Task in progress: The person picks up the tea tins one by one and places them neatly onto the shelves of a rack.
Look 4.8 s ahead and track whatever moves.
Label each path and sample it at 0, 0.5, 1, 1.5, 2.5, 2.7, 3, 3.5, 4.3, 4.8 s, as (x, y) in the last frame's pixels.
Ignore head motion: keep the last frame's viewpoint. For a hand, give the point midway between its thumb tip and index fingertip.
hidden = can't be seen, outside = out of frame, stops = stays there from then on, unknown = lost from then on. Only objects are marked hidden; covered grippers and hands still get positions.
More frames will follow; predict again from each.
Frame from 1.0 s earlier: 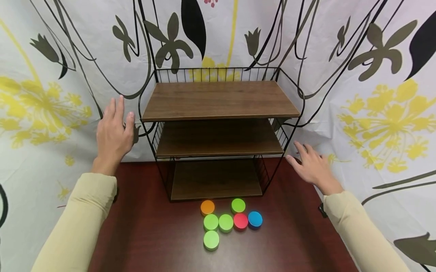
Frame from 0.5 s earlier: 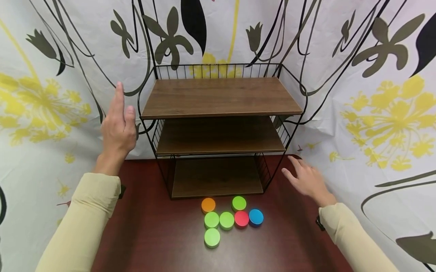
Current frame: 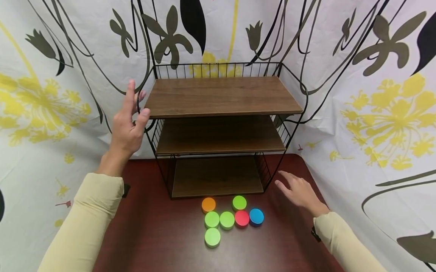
blue round tea tin: (256, 217) (256, 217) (256, 217) (256, 217) (256, 216) (257, 216) (256, 216) (257, 216) (257, 209) (255, 199)
left hand: (144, 95) (154, 99) stops
right hand: (282, 177) (275, 189) (264, 202) (259, 211) (257, 217) (257, 216) (256, 216) (256, 215) (257, 209) (254, 199)

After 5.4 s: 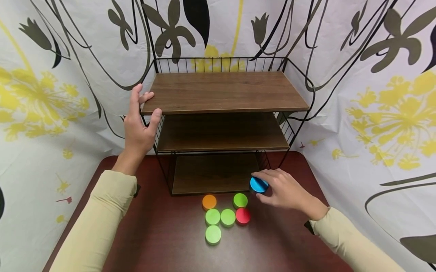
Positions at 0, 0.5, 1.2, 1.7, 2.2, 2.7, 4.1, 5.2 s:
blue round tea tin: (259, 184) (262, 175) (266, 162) (272, 147) (280, 126) (285, 103) (295, 94) (297, 93)
right hand: (258, 186) (260, 178) (264, 163) (271, 146) (279, 124) (285, 100) (297, 89) (300, 89)

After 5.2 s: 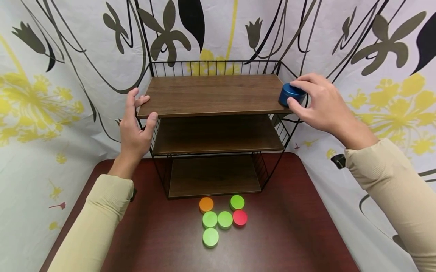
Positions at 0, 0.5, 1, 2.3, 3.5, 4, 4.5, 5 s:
right hand: (294, 91) (297, 91) (302, 98) (263, 163) (247, 197) (245, 207) (243, 216) (241, 220)

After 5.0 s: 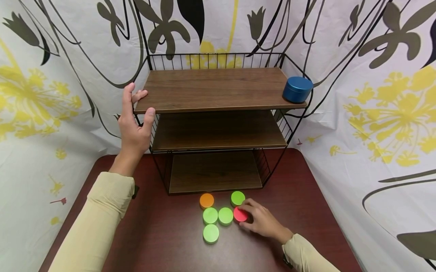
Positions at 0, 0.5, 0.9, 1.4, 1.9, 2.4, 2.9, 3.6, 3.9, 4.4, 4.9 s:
red round tea tin: (240, 215) (241, 215) (240, 214) (242, 215) (243, 207) (243, 200) (244, 193) (248, 186) (248, 184) (249, 179) (252, 170)
right hand: (242, 217) (242, 217) (242, 216) (243, 216) (245, 210) (245, 203) (247, 195) (250, 189) (250, 187) (251, 182) (254, 173)

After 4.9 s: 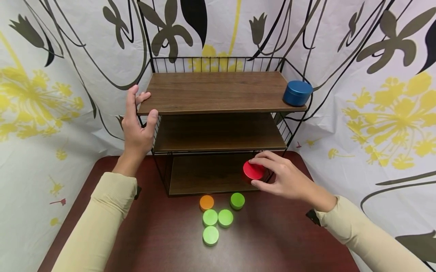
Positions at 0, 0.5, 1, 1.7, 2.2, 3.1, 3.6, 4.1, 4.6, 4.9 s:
red round tea tin: (253, 171) (256, 164) (258, 153) (265, 123) (271, 104) (275, 93) stops
right hand: (255, 174) (258, 167) (261, 156) (267, 124) (274, 104) (277, 92) (279, 91) (278, 89) (291, 88) (292, 98)

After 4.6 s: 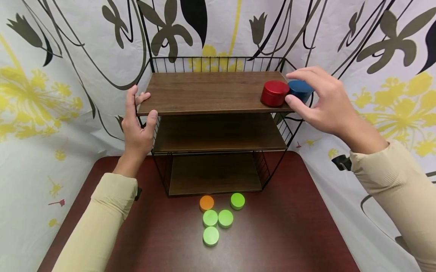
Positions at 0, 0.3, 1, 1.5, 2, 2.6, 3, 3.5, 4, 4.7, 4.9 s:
right hand: (291, 88) (293, 98) (281, 130) (267, 151) (258, 167) (251, 179) (248, 185) (243, 192) (243, 196) (242, 202) (241, 202)

